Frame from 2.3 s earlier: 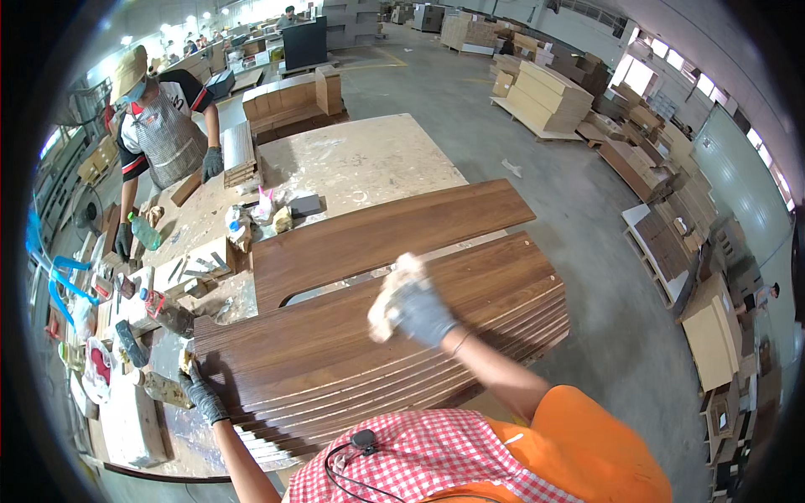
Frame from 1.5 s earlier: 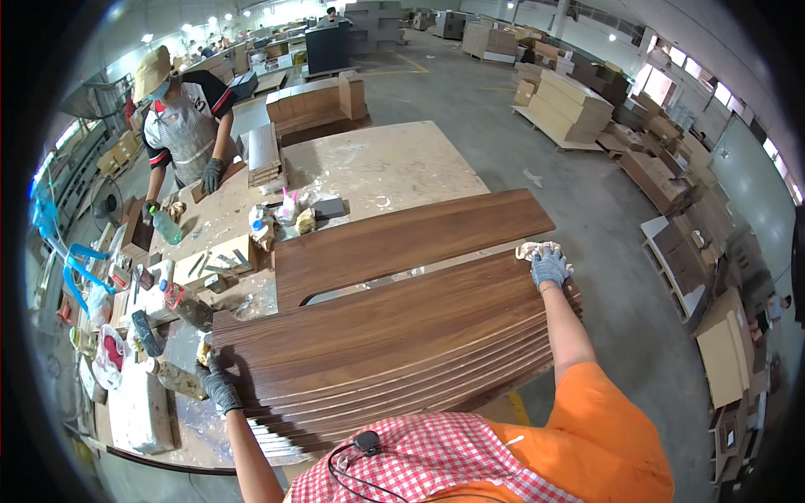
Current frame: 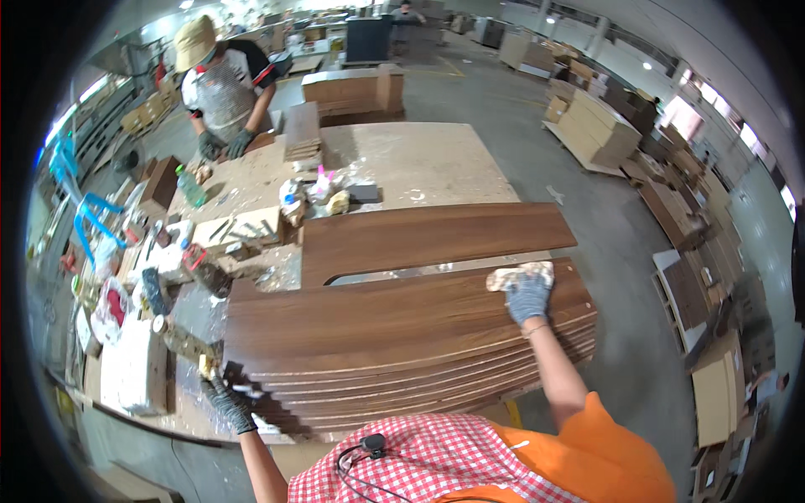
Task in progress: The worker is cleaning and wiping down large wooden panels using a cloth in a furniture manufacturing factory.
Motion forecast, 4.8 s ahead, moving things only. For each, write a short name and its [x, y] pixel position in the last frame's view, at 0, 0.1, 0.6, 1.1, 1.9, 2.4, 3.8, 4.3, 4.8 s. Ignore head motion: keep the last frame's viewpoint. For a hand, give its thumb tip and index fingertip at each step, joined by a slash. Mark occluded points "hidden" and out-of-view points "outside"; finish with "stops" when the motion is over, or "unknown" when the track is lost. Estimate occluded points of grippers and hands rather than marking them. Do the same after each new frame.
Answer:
stained beige wiping cloth: [519, 275] [522, 274] [284, 313] [237, 355] [323, 347] [325, 345] [323, 324] stops
small yellowish-brown sanding pad: [206, 366] [214, 371] [219, 394] [213, 424] [313, 327] [332, 336] [441, 284] stops
left hand: [213, 367]/[208, 361] [221, 381]/[215, 374] [220, 400]/[219, 389] [216, 429]/[214, 419] [313, 340]/[303, 321] [334, 353]/[319, 327] [320, 330]/[317, 308] [334, 336]/[324, 309] [339, 345]/[322, 306]
right hand: [513, 282]/[519, 270] [508, 282]/[520, 268] [290, 325]/[285, 300] [245, 375]/[234, 355] [330, 324]/[320, 305] [340, 346]/[330, 321] [450, 284]/[439, 280] stops

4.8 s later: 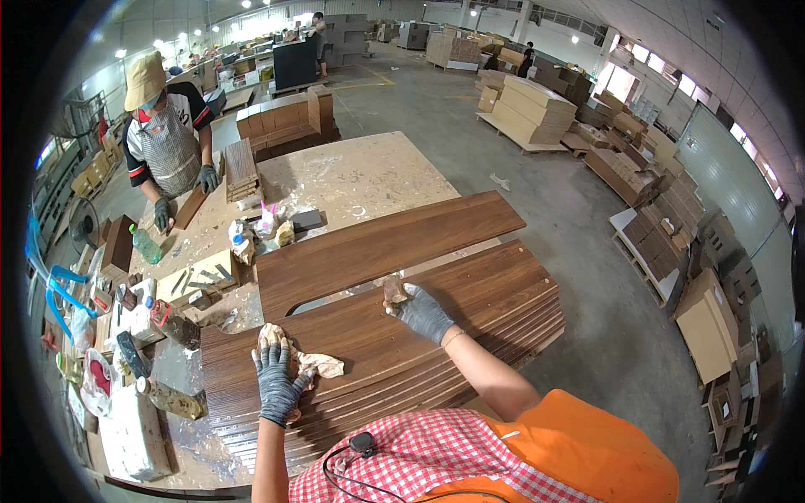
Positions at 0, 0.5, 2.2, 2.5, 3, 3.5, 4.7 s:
stained beige wiping cloth: [291, 355] [223, 356] [224, 345] [237, 352] [238, 350] [219, 349] [234, 352]
left hand: [311, 373]/[285, 339] [231, 354]/[222, 336] [237, 344]/[215, 334] [240, 342]/[230, 336] [251, 340]/[238, 339] [223, 339]/[209, 335] [252, 354]/[237, 341]

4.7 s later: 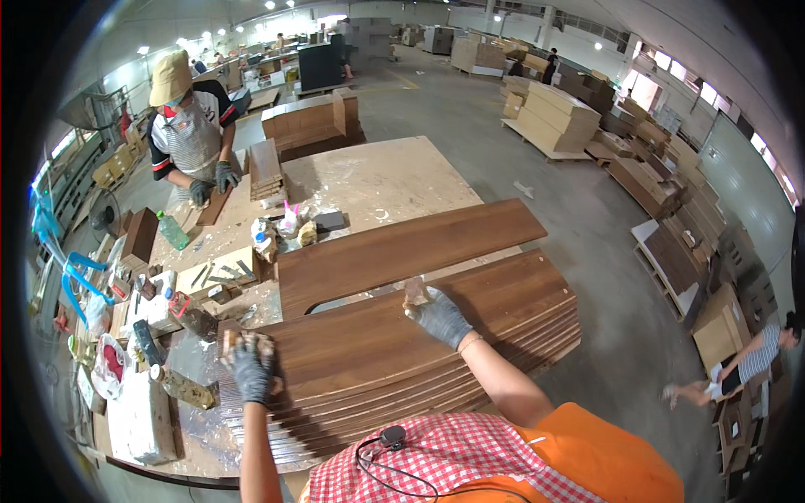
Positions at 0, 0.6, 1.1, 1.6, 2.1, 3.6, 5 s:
stained beige wiping cloth: [249, 348] [337, 368] [233, 367] [256, 361] [336, 355] [265, 359] [320, 353]
left hand: [266, 351]/[252, 338] [362, 383]/[349, 357] [247, 368]/[231, 354] [272, 358]/[255, 345] [361, 367]/[345, 344] [287, 358]/[266, 343] [343, 359]/[324, 338]

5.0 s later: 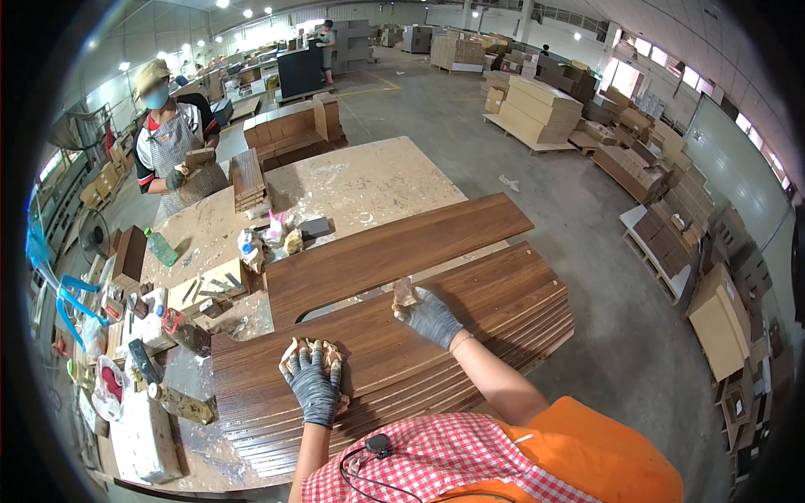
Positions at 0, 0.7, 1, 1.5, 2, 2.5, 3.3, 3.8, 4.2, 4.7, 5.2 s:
stained beige wiping cloth: [314, 360] [225, 359] [220, 351] [219, 342] [230, 355] [308, 362] [243, 361] [281, 349] [231, 375] [229, 378] [228, 382]
small yellowish-brown sanding pad: [404, 293] [403, 294] [402, 295] [403, 294] [403, 292] [404, 292] [410, 292] [407, 303] [567, 264] [531, 235] [519, 244]
left hand: [338, 364]/[318, 344] [235, 357]/[219, 345] [229, 347]/[213, 340] [224, 334]/[212, 330] [245, 347]/[230, 338] [342, 368]/[323, 348] [269, 348]/[251, 339] [306, 354]/[291, 336] [243, 369]/[228, 360] [239, 374]/[226, 365] [241, 376]/[228, 364]
right hand: [411, 294]/[400, 290] [411, 295]/[399, 290] [410, 294]/[398, 292] [410, 294]/[397, 293] [410, 293]/[399, 290] [410, 295]/[399, 291] [419, 291]/[406, 288] [422, 295]/[410, 298] [573, 259]/[570, 258] [525, 235]/[536, 236] [514, 244]/[523, 243]

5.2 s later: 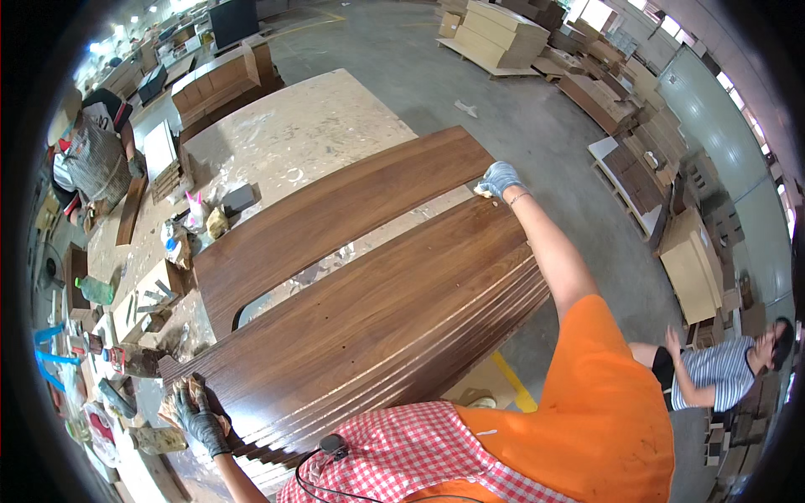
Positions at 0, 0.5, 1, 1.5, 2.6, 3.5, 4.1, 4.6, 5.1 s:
stained beige wiping cloth: [189, 402] [192, 401] [192, 400] [207, 404] [207, 396] [208, 400] [167, 374] [178, 365] [186, 357]
small yellowish-brown sanding pad: [483, 189] [462, 201] [370, 248] [244, 322] [169, 342] [199, 347] [306, 280] [369, 260] [375, 259]
left hand: [198, 393]/[183, 383] [200, 391]/[184, 383] [205, 391]/[189, 382] [233, 393]/[217, 382] [233, 392]/[215, 380] [231, 395]/[215, 384] [182, 363]/[166, 353] [205, 348]/[191, 337] [202, 349]/[185, 338]
right hand: [477, 189]/[487, 187] [451, 203]/[463, 201] [358, 251]/[373, 248] [233, 325]/[246, 311] [160, 348]/[154, 324] [185, 351]/[193, 328] [300, 274]/[304, 269] [376, 252]/[374, 246] [381, 251]/[380, 245]

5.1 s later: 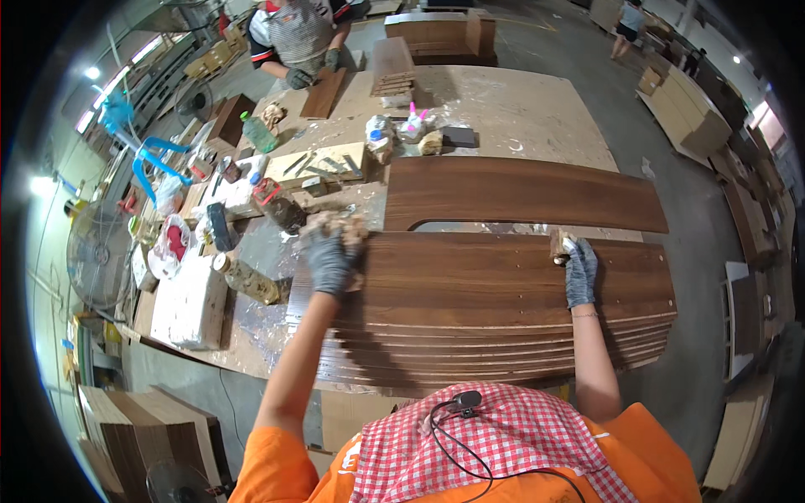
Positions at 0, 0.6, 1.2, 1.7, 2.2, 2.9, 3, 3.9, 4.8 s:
stained beige wiping cloth: [335, 233] [363, 239] [495, 267] [583, 244] [550, 264] [560, 262] [565, 260] [598, 254] [590, 260]
small yellowish-brown sanding pad: [560, 245] [552, 247] [498, 237] hidden hidden [532, 297] [532, 297] [258, 310] [240, 303]
left hand: [357, 234]/[344, 217] [379, 246]/[366, 220] [467, 219]/[483, 214] [356, 264]/[361, 242] [471, 281]/[459, 248] [520, 304]/[512, 287] [522, 305]/[513, 289] [262, 312]/[259, 315] [247, 300]/[238, 301]
right hand: [569, 242]/[568, 236] [560, 242]/[561, 235] [513, 242]/[526, 224] [580, 244]/[589, 230] [537, 265]/[542, 248] [557, 272]/[556, 249] [565, 268]/[564, 245] [592, 248]/[595, 235] [585, 255]/[598, 234]

